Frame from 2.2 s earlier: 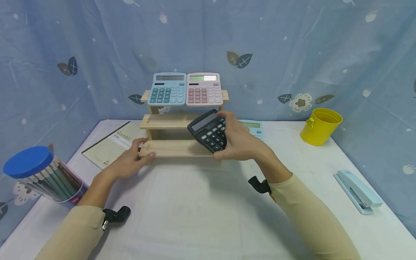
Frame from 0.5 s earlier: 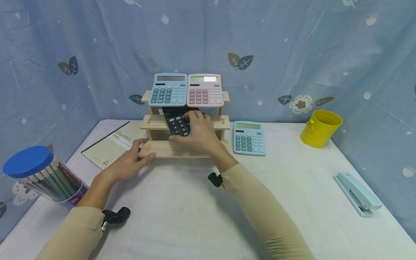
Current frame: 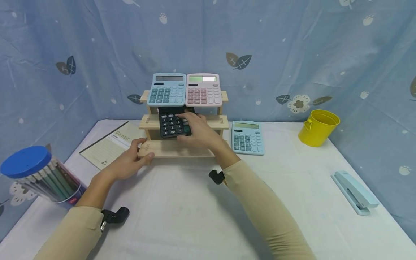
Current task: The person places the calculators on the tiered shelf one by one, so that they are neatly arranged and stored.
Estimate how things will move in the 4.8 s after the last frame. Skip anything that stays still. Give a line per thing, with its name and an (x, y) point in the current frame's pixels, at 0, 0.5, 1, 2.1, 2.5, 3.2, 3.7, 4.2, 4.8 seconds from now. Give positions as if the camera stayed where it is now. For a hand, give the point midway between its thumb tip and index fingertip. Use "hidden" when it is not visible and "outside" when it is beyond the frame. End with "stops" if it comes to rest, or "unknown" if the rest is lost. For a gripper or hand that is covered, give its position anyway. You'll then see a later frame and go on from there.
black calculator: (177, 121) (172, 119) (167, 117) stops
right hand: (178, 126) (173, 124) (169, 123) (169, 125) (181, 130) (208, 137) (225, 136) (235, 135) (237, 127)

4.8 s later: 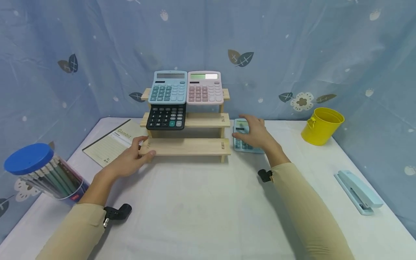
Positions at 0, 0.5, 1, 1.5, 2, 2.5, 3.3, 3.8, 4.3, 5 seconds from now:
light blue calculator: (248, 135) (248, 135) (249, 136) (252, 135) (259, 134) (256, 129) (242, 132) (231, 134) (222, 129) (211, 123)
right hand: (238, 125) (239, 126) (243, 132) (250, 129) (260, 125) (260, 122) (245, 129) (232, 133) (217, 131) (203, 127)

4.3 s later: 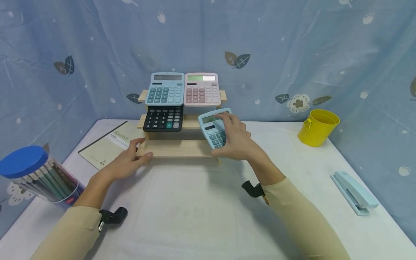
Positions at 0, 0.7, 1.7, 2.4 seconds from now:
light blue calculator: (219, 130) (208, 125) (200, 120) (200, 117)
right hand: (214, 133) (200, 128) (196, 126) (196, 124)

